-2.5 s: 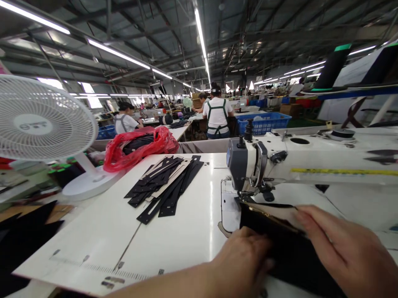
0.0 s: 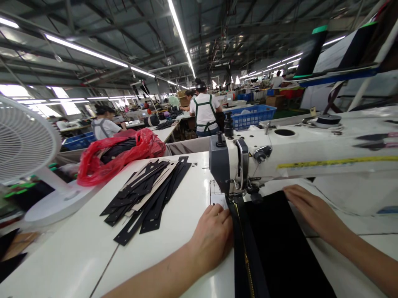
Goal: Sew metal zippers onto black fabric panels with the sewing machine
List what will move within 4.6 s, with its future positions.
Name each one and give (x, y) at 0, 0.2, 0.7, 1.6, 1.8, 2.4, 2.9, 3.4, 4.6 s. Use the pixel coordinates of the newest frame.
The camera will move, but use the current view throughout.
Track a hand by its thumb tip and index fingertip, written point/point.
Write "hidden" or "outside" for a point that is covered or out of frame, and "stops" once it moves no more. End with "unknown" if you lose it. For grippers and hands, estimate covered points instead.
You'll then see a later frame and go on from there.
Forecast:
black fabric panel with zipper and trim: (275, 244) (276, 247) (271, 239) (272, 244) (271, 240) (273, 241) (273, 236) (276, 237) (262, 213)
left hand: (231, 231)/(232, 231) (232, 229)/(233, 230) (229, 227)/(235, 212) (234, 223)/(239, 220) (232, 219)/(238, 217) (233, 232)/(240, 224) (234, 228)/(241, 222) (237, 231)/(242, 225) (236, 217)/(238, 215)
right hand: (286, 193)/(278, 196) (272, 193)/(274, 198) (251, 217)/(242, 207) (248, 218)/(237, 206) (247, 213)/(236, 205) (254, 246)/(244, 229) (249, 230)/(244, 230) (251, 237)/(239, 217) (242, 207)/(231, 204)

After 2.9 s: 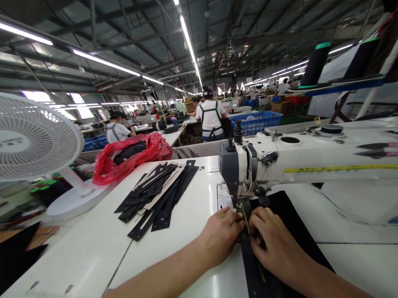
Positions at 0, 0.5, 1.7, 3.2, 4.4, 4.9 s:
black fabric panel with zipper and trim: (280, 240) (283, 240) (269, 217) (266, 216) (270, 214) (268, 207)
left hand: (241, 230)/(248, 225) (244, 233)/(249, 228) (243, 220)/(245, 219) (242, 227)/(246, 224) (242, 224)/(242, 226) (238, 219)/(242, 216)
right hand: (256, 233)/(252, 233) (258, 240)/(247, 221) (249, 210)/(238, 207) (249, 202)/(250, 206) (259, 228)/(244, 221) (255, 220)/(242, 213)

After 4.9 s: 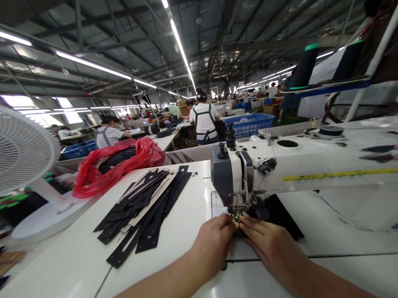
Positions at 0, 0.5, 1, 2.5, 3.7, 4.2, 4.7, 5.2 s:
black fabric panel with zipper and trim: (266, 217) (265, 218) (261, 213) (256, 210) (281, 243) (291, 249) (289, 260) (286, 255)
left hand: (234, 233)/(238, 229) (234, 236)/(239, 234) (234, 226)/(235, 226) (233, 227)/(235, 225) outside/(249, 293) outside/(304, 273) (230, 234)/(235, 227) (234, 234)/(238, 228)
right hand: (253, 233)/(239, 226) (262, 237)/(243, 229) (255, 224)/(241, 222) (280, 218)/(269, 212) unknown

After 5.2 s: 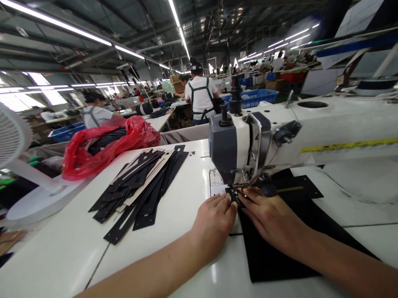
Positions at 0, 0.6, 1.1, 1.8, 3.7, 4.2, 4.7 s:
black fabric panel with zipper and trim: (286, 228) (288, 226) (289, 221) (289, 220) hidden hidden hidden
left hand: (234, 210)/(238, 205) (233, 205)/(240, 207) (235, 201)/(238, 203) (232, 200)/(235, 203) (104, 195)/(107, 182) unknown
right hand: (248, 205)/(237, 198) (249, 203)/(236, 199) (247, 199)/(236, 199) (246, 196)/(237, 198) unknown

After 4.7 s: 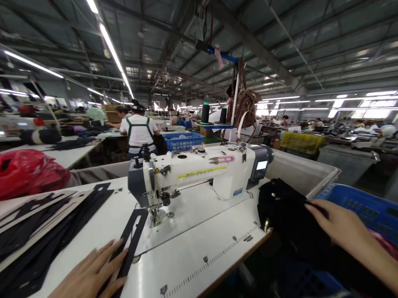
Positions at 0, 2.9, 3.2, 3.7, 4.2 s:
black fabric panel with zipper: (295, 214) (193, 257) (194, 253) (195, 249) (189, 239)
right hand: (305, 207)/(302, 207) (150, 233)/(159, 226) (192, 210)/(199, 208) (194, 205)/(196, 201) (176, 222)/(171, 211)

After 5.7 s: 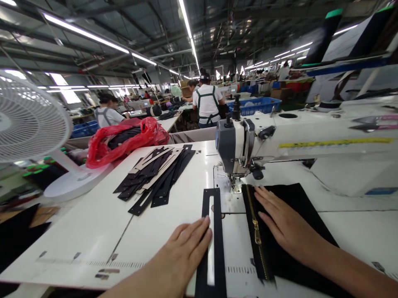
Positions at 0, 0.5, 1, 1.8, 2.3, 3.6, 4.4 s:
black fabric panel with zipper: (289, 232) (282, 236) (283, 239) (281, 231) (281, 232) (270, 207) (273, 211)
black slotted zipper trim strip: (211, 236) (214, 237) (249, 238) (235, 228) (237, 229) (244, 215) (244, 218)
left hand: (199, 287)/(215, 230) (196, 231)/(213, 215) (232, 213)/(239, 207) (234, 215)/(241, 210) (234, 214)/(243, 211) (238, 196)/(240, 194) (238, 196)/(240, 194)
right hand: (260, 214)/(252, 195) (257, 218)/(246, 199) (258, 222)/(242, 204) (253, 224)/(240, 202) (257, 223)/(242, 204) (254, 205)/(240, 187) (254, 207)/(241, 191)

